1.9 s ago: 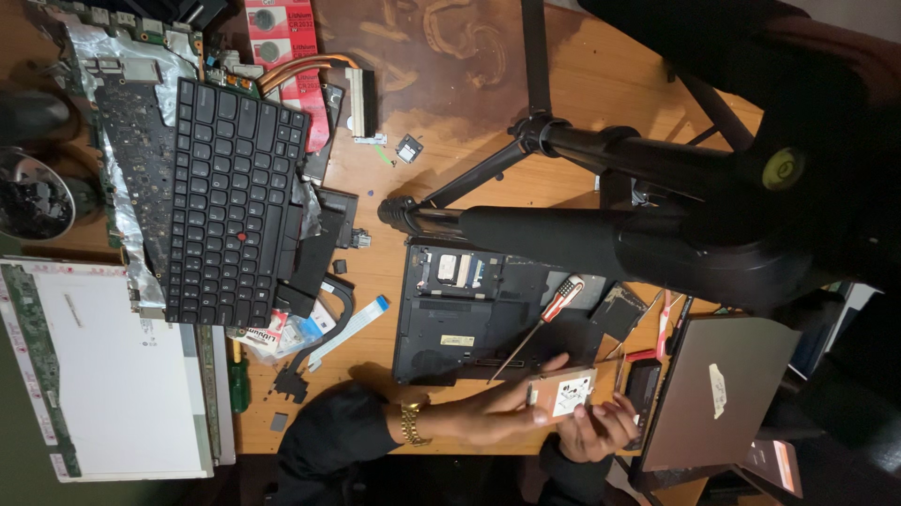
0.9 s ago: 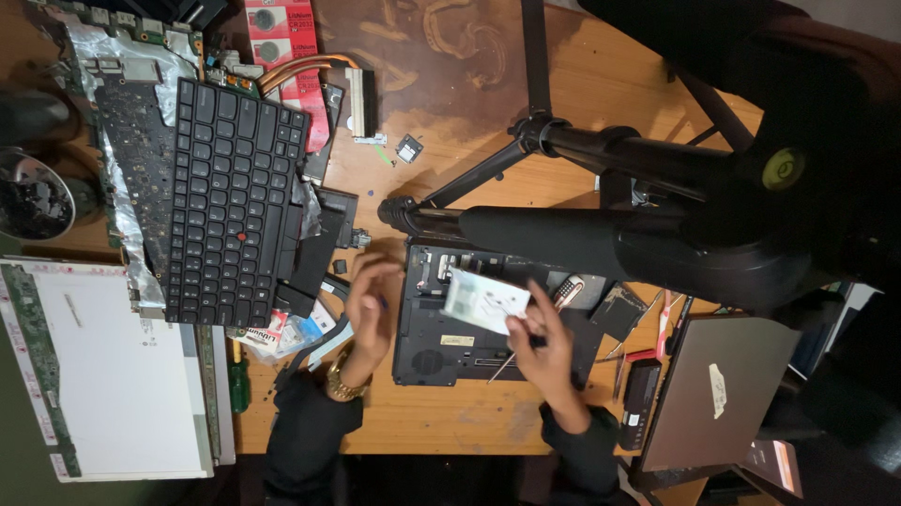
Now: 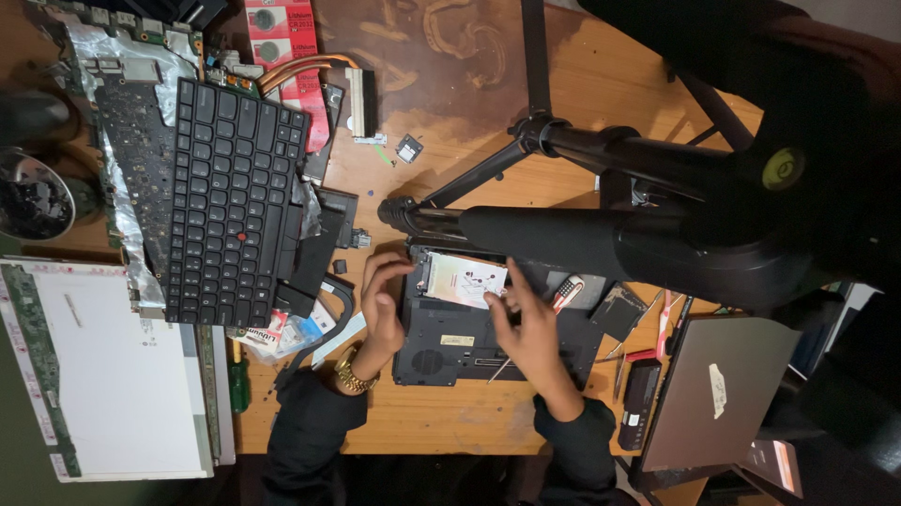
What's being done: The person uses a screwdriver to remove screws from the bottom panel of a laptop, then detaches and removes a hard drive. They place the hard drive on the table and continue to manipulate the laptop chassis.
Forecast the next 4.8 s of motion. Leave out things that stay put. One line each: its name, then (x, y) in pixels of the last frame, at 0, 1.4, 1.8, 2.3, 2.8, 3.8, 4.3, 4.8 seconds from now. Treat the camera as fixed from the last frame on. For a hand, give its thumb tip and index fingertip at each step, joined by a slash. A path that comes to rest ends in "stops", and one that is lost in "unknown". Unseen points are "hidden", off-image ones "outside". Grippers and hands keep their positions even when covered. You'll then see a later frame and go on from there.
small flat black rectangular part: (618, 312) (618, 312) (618, 312) (618, 312) (618, 312) (618, 312) (618, 312) (661, 306)
left hand: (380, 293)/(410, 269) (454, 286)/(402, 233) (450, 283)/(401, 232) (445, 283)/(402, 233) (441, 280)/(405, 233) (431, 280)/(415, 242) (436, 279)/(422, 248) (433, 280)/(419, 248)
right hand: (489, 297)/(509, 259) (465, 319)/(496, 273) (446, 327)/(467, 277) (476, 280)/(495, 240) (471, 280)/(495, 242) (634, 350)/(633, 345) (619, 368)/(632, 364) (656, 353)/(652, 346)

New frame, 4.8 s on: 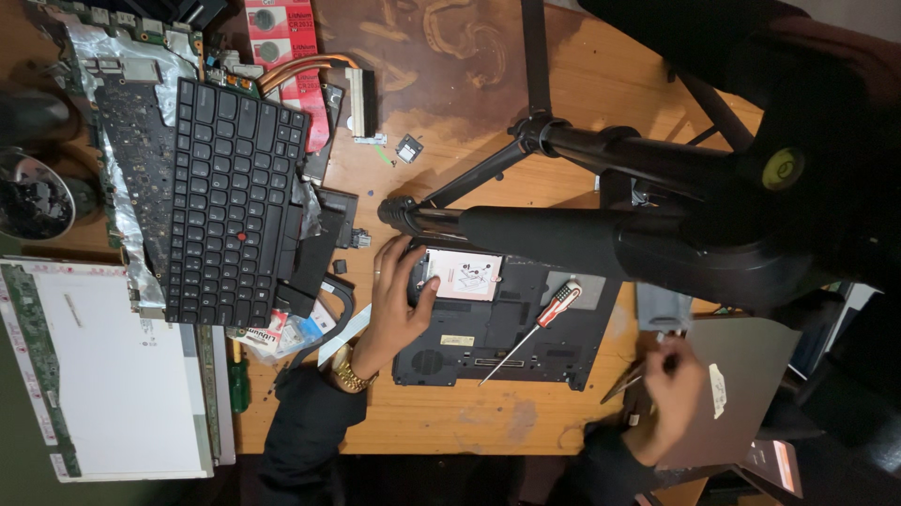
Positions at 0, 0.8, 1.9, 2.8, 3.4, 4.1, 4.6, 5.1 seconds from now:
thin black screwdriver: (626, 381) (575, 374) (539, 317) (531, 324) (536, 311) (522, 321) hidden hidden
small flat black rectangular part: (662, 306) (639, 296) stops
left hand: (434, 280)/(420, 249) (406, 270)/(407, 241) (409, 269)/(408, 245) (461, 292)/(449, 250) (466, 300)/(464, 267) (484, 312)/(501, 297) (495, 314)/(501, 312) (491, 305)/(500, 308)
right hand: (656, 354)/(653, 346) (557, 365)/(557, 359) (550, 329)/(551, 318) (541, 350)/(545, 343) (559, 322)/(562, 318) (518, 340)/(518, 337) (501, 326)/(509, 313) (499, 313)/(509, 315)

